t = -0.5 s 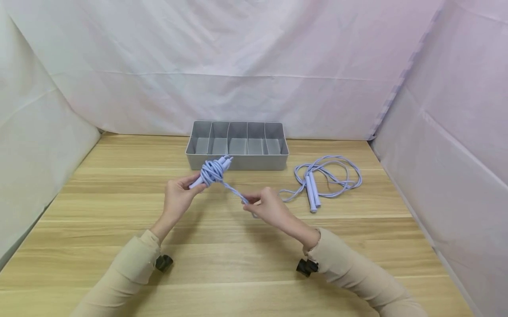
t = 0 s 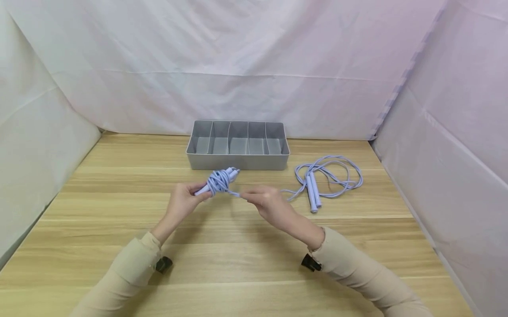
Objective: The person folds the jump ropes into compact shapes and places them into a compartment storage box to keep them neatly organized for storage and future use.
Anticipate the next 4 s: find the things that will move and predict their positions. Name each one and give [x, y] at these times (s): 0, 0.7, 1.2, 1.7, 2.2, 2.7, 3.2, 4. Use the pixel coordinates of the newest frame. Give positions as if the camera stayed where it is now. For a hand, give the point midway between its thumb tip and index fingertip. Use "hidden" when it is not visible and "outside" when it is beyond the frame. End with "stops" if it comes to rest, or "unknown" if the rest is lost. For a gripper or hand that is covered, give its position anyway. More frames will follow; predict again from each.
light blue jump rope: [219, 181] [234, 208] [243, 227] [243, 223] [235, 198] [229, 198] [232, 203] [234, 199]
left hand: [209, 190] [224, 213] [231, 230] [231, 226] [226, 211] [221, 214] [220, 217] [223, 212]
right hand: [245, 198] [242, 198] [239, 206] [241, 203] [252, 190] [248, 195] [249, 200] [249, 193]

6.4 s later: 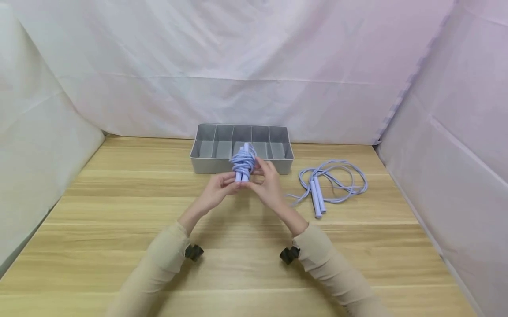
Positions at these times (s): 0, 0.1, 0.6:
light blue jump rope: [244, 162] [243, 154] [241, 136]
left hand: [240, 179] [241, 172] [240, 153]
right hand: [248, 171] [249, 163] [249, 144]

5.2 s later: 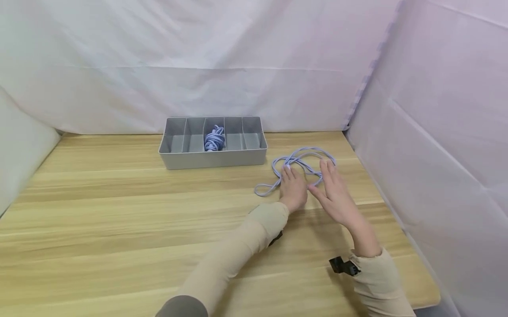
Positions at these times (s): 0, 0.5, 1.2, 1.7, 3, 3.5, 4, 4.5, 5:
light blue jump rope: [298, 170] [297, 171] [296, 171] [296, 171] [291, 171] [284, 170] [273, 169] [264, 167] [250, 165]
left hand: [299, 177] [291, 178] [283, 184] [282, 186] [268, 183] [260, 187] [251, 184] [235, 178] [225, 174]

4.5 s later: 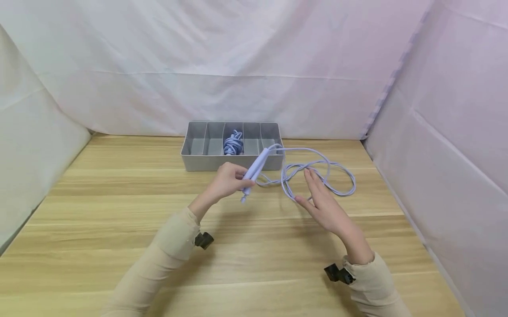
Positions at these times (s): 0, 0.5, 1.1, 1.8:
light blue jump rope: [283, 173] [271, 171] [254, 171] [247, 172]
left hand: [254, 182] [245, 178] [226, 186] [218, 195]
right hand: [302, 183] [293, 179] [283, 158] [264, 151]

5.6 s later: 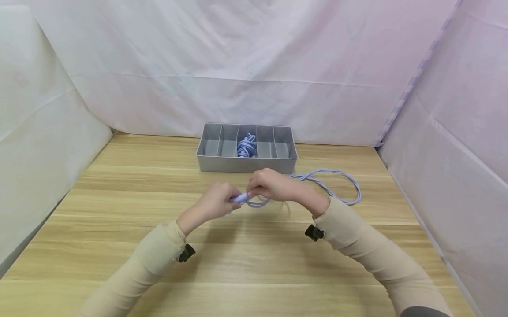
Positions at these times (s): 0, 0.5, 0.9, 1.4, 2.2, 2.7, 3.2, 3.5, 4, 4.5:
light blue jump rope: [250, 199] [260, 203] [258, 192] [252, 191] [228, 170] [217, 161] [205, 158] [200, 156] [205, 158] [238, 186]
left hand: [241, 206] [243, 209] [243, 198] [240, 192] [223, 178] [211, 170] [204, 164] [198, 162] [199, 166] [215, 194]
right hand: [248, 198] [247, 192] [247, 184] [244, 186] [250, 190] [256, 186] [266, 193] [267, 192] [259, 201] [248, 200]

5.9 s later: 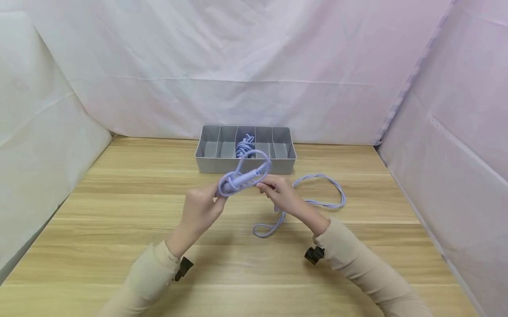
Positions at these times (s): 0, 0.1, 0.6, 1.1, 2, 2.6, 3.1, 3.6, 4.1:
light blue jump rope: [243, 180] [237, 174] [228, 163] [217, 153] [258, 204] [266, 212] [241, 175] [231, 169] [217, 164]
left hand: [227, 187] [222, 183] [220, 176] [212, 166] [238, 200] [248, 209] [230, 185] [224, 181] [209, 175]

